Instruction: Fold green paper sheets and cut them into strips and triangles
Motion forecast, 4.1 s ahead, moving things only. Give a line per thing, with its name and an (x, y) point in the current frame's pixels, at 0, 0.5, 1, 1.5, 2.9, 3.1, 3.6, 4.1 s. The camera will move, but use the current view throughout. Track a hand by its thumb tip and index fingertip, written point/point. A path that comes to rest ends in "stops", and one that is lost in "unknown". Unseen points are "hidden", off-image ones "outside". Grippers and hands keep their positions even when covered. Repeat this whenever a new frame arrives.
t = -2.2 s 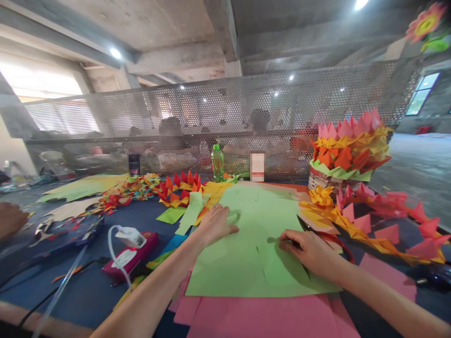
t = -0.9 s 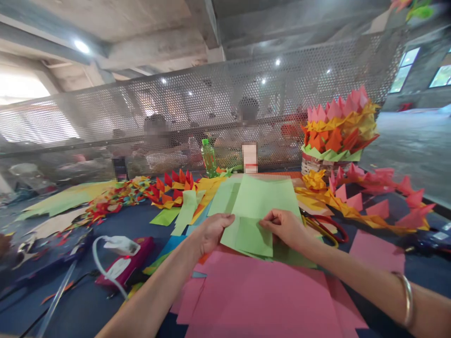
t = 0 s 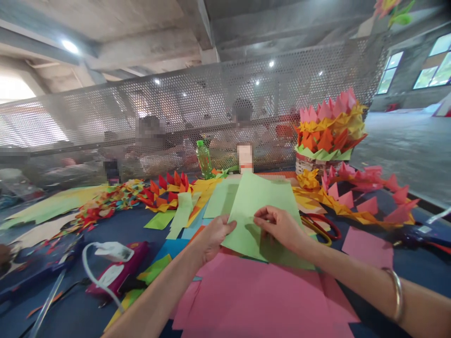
large light green paper sheet: (266, 216) (258, 195) (265, 185) stops
small light green paper square: (245, 237) (234, 221) (238, 221) (239, 225) stops
left hand: (248, 223)/(248, 221) (233, 208)/(235, 204) (235, 210)/(239, 206) (238, 214)/(241, 212) stops
right hand: (254, 218)/(257, 220) (283, 194)/(279, 190) (280, 201)/(274, 200) (279, 202)/(275, 199) (280, 202)/(277, 204) (280, 203)/(278, 205) (280, 202)/(276, 202) (279, 202)/(276, 202)

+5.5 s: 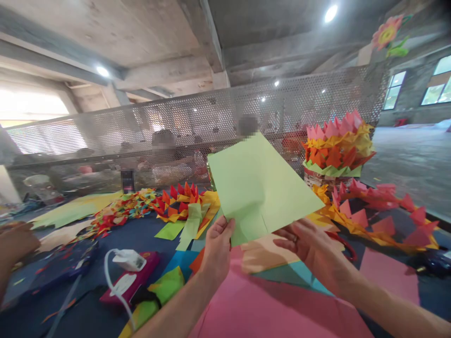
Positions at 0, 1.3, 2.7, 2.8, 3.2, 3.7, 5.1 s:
large light green paper sheet: (259, 186) (251, 202) (264, 216) (263, 215) (264, 215) (288, 227) (293, 229)
small light green paper square: (248, 225) (269, 241) (302, 230) (303, 230) (314, 229) (263, 257) (251, 253)
left hand: (240, 219)/(239, 212) (231, 213)/(232, 207) (231, 230)/(235, 223) (232, 229)/(234, 224) (232, 225)/(232, 221) (251, 236)/(252, 236) (253, 237)/(255, 237)
right hand: (292, 223)/(286, 225) (281, 236)/(287, 246) (306, 219)/(299, 215) (306, 220)/(300, 216) (313, 215)/(310, 209) (269, 235)/(267, 229) (259, 233)/(259, 228)

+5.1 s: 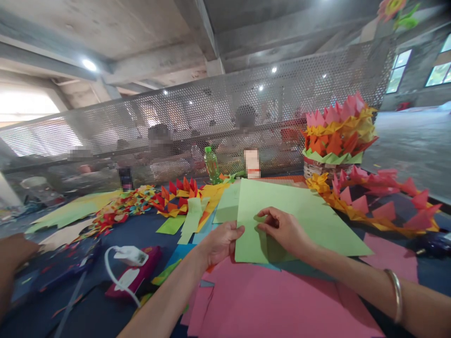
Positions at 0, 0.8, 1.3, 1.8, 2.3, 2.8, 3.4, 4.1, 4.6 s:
large light green paper sheet: (292, 219) (292, 220) (294, 220) (293, 220) (294, 219) (283, 217) (285, 216) (288, 218) (272, 207)
small light green paper square: (252, 244) (252, 244) (254, 246) (254, 246) (253, 246) (248, 241) (248, 240) (249, 244) (240, 232)
left hand: (253, 228)/(255, 228) (256, 232)/(256, 230) (256, 232)/(257, 229) (257, 234)/(257, 230) (258, 234)/(258, 229) (250, 228)/(252, 224) (250, 228)/(251, 226) (252, 231)/(253, 229) (242, 221)/(241, 218)
right hand: (259, 224)/(259, 219) (260, 225)/(258, 218) (260, 225)/(258, 217) (260, 225)/(258, 217) (259, 226)/(258, 218) (277, 212)/(271, 209) (273, 224)/(262, 218) (271, 233)/(258, 227) (303, 185)/(307, 172)

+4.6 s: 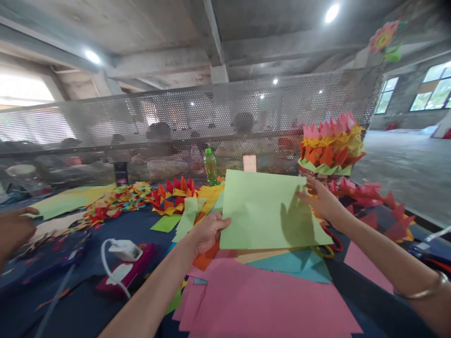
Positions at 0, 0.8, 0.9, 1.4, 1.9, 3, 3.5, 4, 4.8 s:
large light green paper sheet: (268, 210) (270, 204) (270, 203) (272, 204) (267, 200) (272, 175) (279, 181) (262, 205) (272, 215)
small light green paper square: (236, 232) (231, 226) (232, 226) (232, 227) (230, 224) (257, 227) (264, 218) (259, 240) hidden
left hand: (239, 222)/(238, 219) (230, 217)/(225, 216) (230, 217)/(226, 216) (232, 217)/(232, 215) (229, 215)/(227, 214) (249, 221)/(249, 220) (240, 221)/(235, 199) (249, 234)/(258, 231) (246, 243)/(256, 240)
right hand: (297, 191)/(301, 179) (307, 195)/(300, 192) (311, 187)/(301, 188) (312, 186)/(299, 190) (317, 178)/(298, 191) (259, 219)/(256, 212) (266, 215)/(263, 213) (258, 226)/(256, 226) (304, 207)/(332, 172)

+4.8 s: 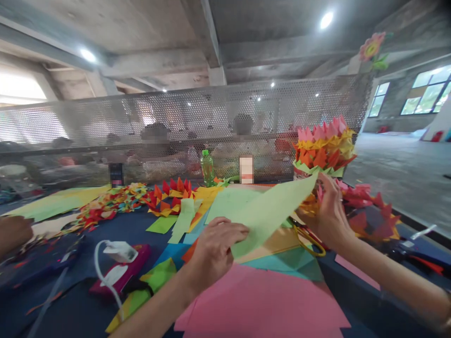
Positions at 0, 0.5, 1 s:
large light green paper sheet: (266, 216) (293, 264) (294, 279)
left hand: (241, 243)/(251, 240) (231, 282)/(252, 285) (233, 292)/(246, 290)
right hand: (297, 208)/(324, 174) (313, 289)/(298, 287) (281, 248)/(273, 232)

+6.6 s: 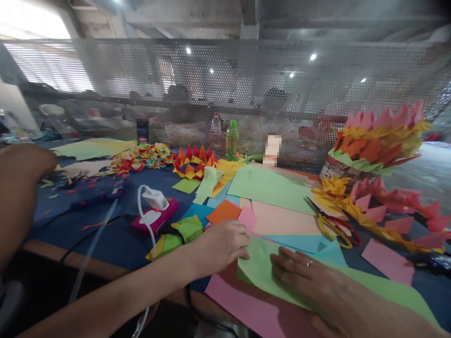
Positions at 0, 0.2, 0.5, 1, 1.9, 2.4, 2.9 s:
large light green paper sheet: (324, 289) (323, 295) (328, 295) (341, 302) (331, 293) (314, 284) (320, 288)
left hand: (253, 255)/(246, 258) (254, 260)/(241, 258) (268, 269)/(275, 247) (267, 275)/(281, 249) (271, 277)/(291, 253) unknown
right hand: (318, 308)/(274, 275) (305, 331)/(276, 273) (302, 305)/(274, 270) (307, 288)/(285, 256) (288, 296)/(278, 250) (314, 326)/(310, 257) outside/(386, 276)

